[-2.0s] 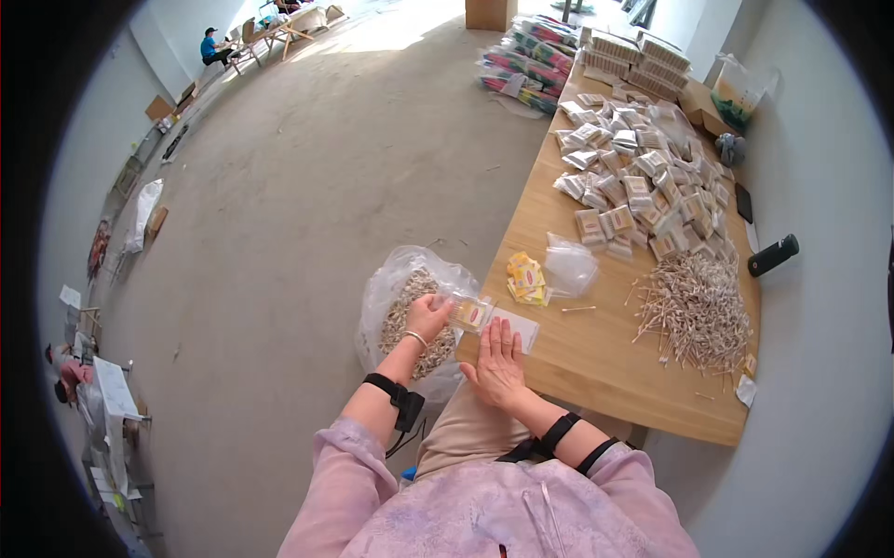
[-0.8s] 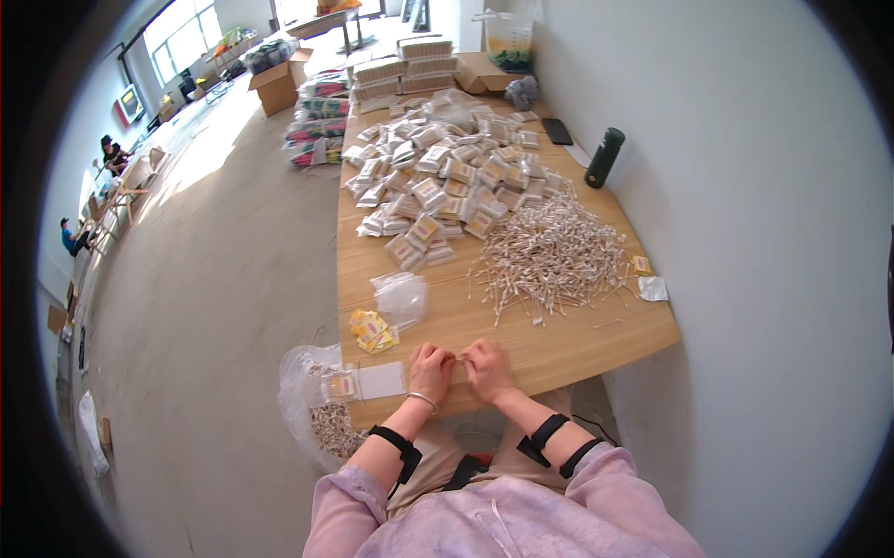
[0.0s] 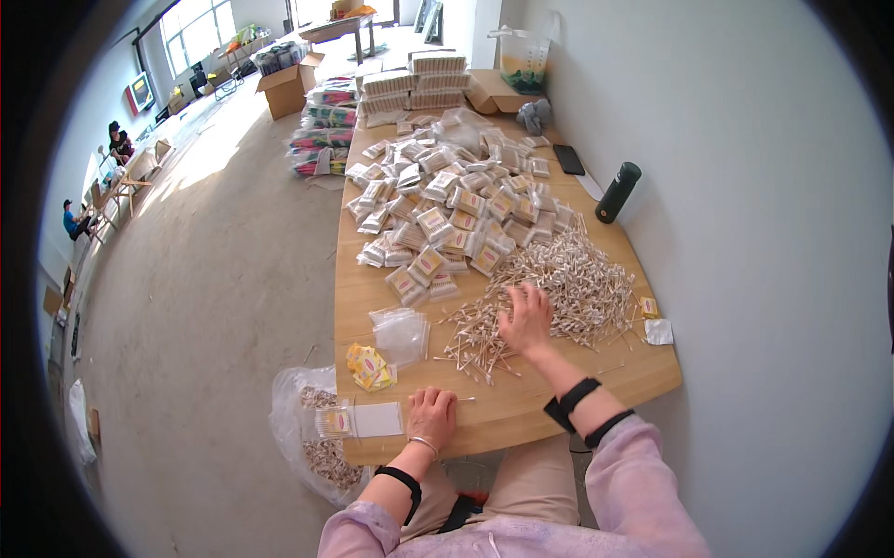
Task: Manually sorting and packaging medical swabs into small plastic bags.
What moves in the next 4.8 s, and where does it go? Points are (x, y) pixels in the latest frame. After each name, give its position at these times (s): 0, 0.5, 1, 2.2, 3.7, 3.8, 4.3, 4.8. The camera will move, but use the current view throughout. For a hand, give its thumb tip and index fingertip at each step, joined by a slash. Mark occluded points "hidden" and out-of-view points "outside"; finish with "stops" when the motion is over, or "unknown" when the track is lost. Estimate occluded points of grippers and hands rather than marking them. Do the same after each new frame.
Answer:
left hand: (454, 402)/(452, 400) (454, 406)/(453, 404) (456, 404)/(455, 401) (458, 403)/(457, 400) (460, 400)/(458, 399) (460, 401)/(457, 399) (461, 401)/(459, 398) (455, 398)/(449, 378)
right hand: (504, 313)/(512, 288) (521, 291)/(531, 271) (522, 288)/(523, 272) (464, 347)/(465, 326) (447, 343)/(430, 333) (446, 342)/(428, 332) (448, 346)/(441, 335) (462, 392)/(456, 382)

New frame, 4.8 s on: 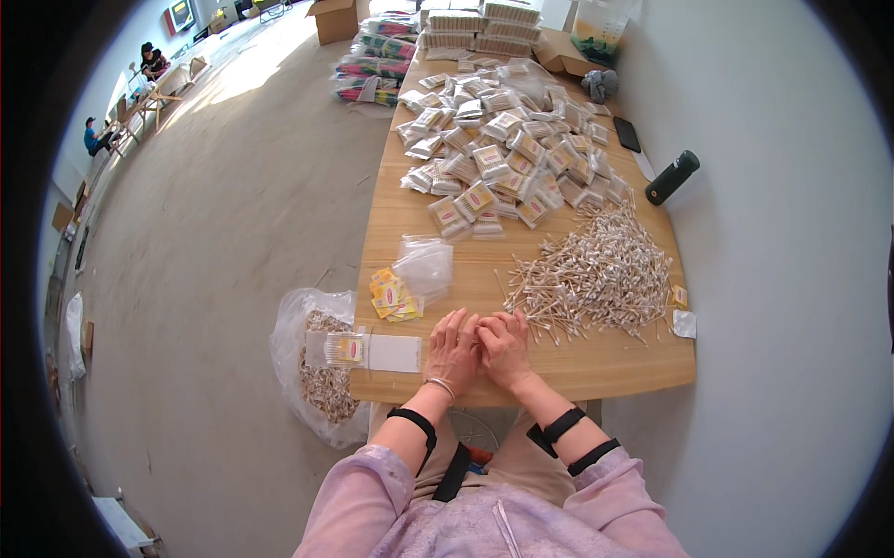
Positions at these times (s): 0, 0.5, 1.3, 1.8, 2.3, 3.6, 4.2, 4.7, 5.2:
left hand: (475, 344)/(475, 321) (481, 349)/(481, 343) (477, 350)/(477, 320) (480, 354)/(480, 327) (479, 355)/(481, 329) (441, 322)/(441, 307) stops
right hand: (483, 338)/(480, 327) (523, 324)/(525, 313) (494, 336)/(488, 326) (522, 339)/(525, 319) (485, 323)/(486, 304) (454, 357)/(476, 313) (454, 355)/(476, 311) (468, 365)/(489, 322) (460, 369)/(477, 323)

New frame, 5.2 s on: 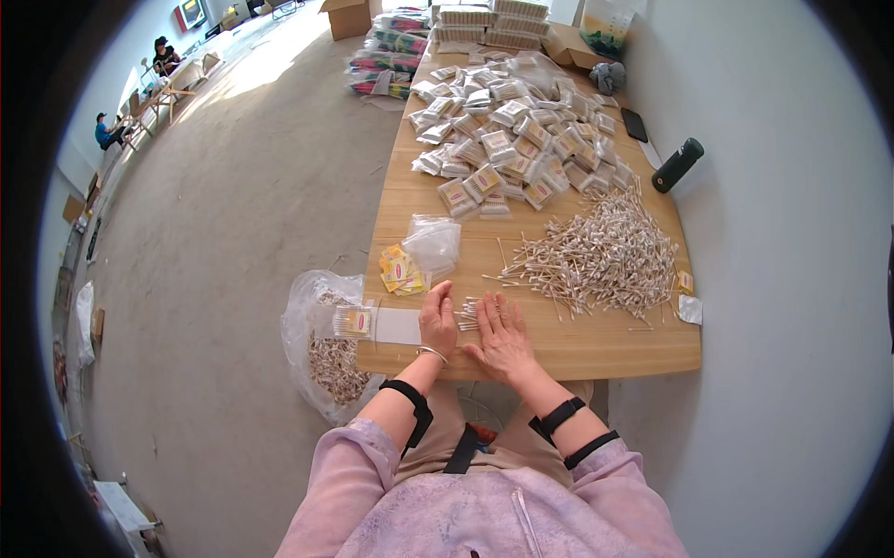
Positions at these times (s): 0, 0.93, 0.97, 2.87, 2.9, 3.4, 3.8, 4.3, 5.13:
small bunch of cotton swabs: (469, 314) (478, 328) (477, 328) (493, 320) (500, 315) (496, 315) (493, 315) (469, 319) (462, 321)
left hand: (445, 298)/(448, 284) (447, 298)/(449, 284) (447, 298)/(448, 284) (463, 299)/(463, 278) (474, 297)/(472, 275) (494, 280)/(475, 260) (481, 296)/(474, 273) (449, 289)/(457, 278) (439, 294)/(449, 281)
right hand: (466, 347)/(483, 302) (471, 367)/(478, 324) (472, 366)/(480, 322) (514, 282)/(515, 279) (518, 279)/(519, 275) (437, 257)/(437, 243) (469, 296)/(475, 272) (464, 348)/(482, 305) (457, 349)/(479, 306)

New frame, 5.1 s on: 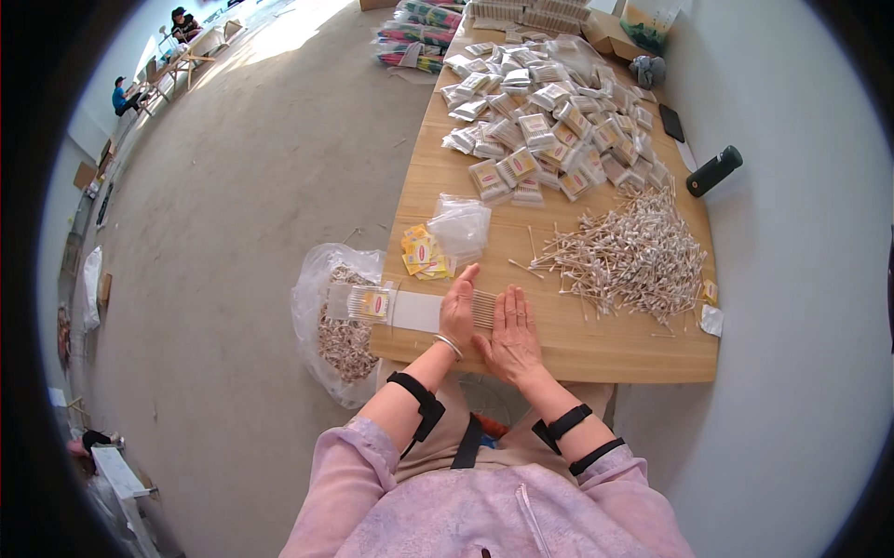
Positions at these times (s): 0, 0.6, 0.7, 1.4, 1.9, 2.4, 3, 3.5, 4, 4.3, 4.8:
left hand: (464, 280)/(474, 266) (465, 287)/(473, 274) (470, 300)/(471, 280) (489, 363)/(486, 321) (490, 361)/(483, 315) (495, 354)/(482, 310) (495, 342)/(484, 302) (496, 342)/(484, 304) (490, 334)/(483, 301) (481, 331)/(482, 297) (480, 327)/(480, 286)

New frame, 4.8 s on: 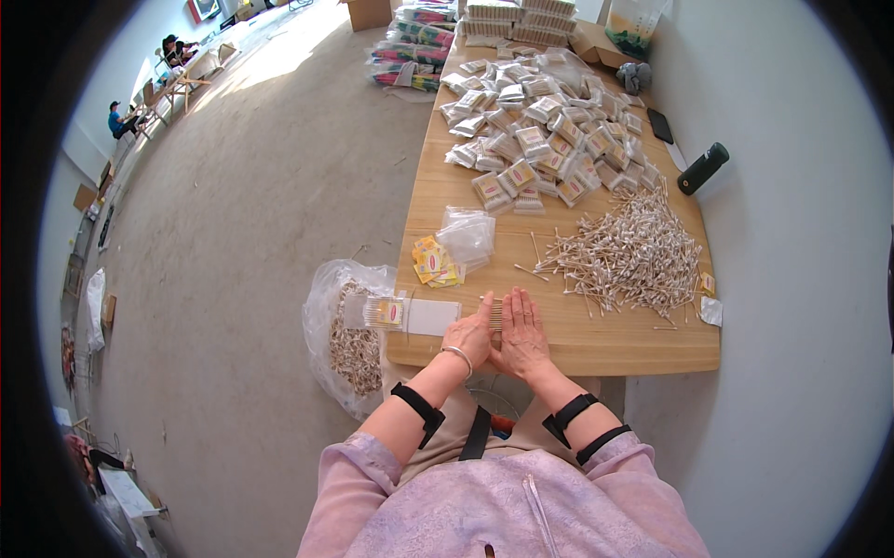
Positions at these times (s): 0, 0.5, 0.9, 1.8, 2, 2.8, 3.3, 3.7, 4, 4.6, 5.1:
small bunch of cotton swabs: (496, 312) (494, 315) (486, 317) (447, 312) (443, 314) (431, 314) (427, 317) (419, 317) (415, 317) (405, 315) hidden
left hand: (489, 331)/(487, 292) (490, 331)/(486, 301) (466, 308)/(462, 285) (426, 292)/(435, 279) (422, 294)/(430, 280) (413, 295)/(421, 283) (407, 301)/(405, 282) (374, 298)/(370, 286) (376, 294)/(380, 307) (374, 294)/(378, 305) (359, 293)/(380, 286)
right hand: (485, 344)/(510, 295) (486, 347)/(508, 302) (476, 350)/(506, 301) (441, 335)/(467, 297) (438, 336)/(462, 296) (426, 338)/(447, 299) (424, 343)/(445, 300) (412, 341)/(438, 299) (407, 342)/(432, 299) (395, 340)/(418, 298) (408, 315)/(421, 280)

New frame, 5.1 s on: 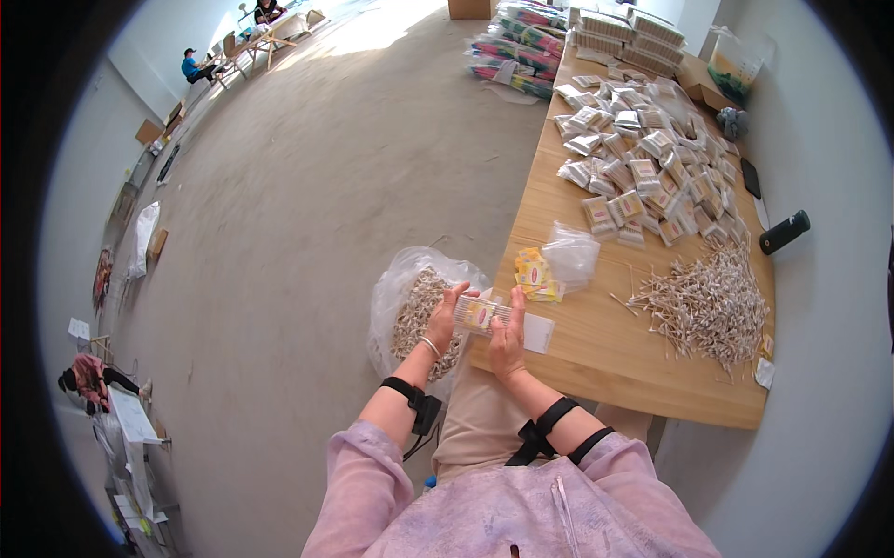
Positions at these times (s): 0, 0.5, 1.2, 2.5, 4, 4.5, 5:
left hand: (447, 288)/(467, 284) (448, 291)/(470, 286) (455, 295)/(449, 287) unknown
right hand: (497, 321)/(515, 289) (477, 318)/(495, 287) (541, 325)/(539, 299) (569, 332)/(569, 322) stops

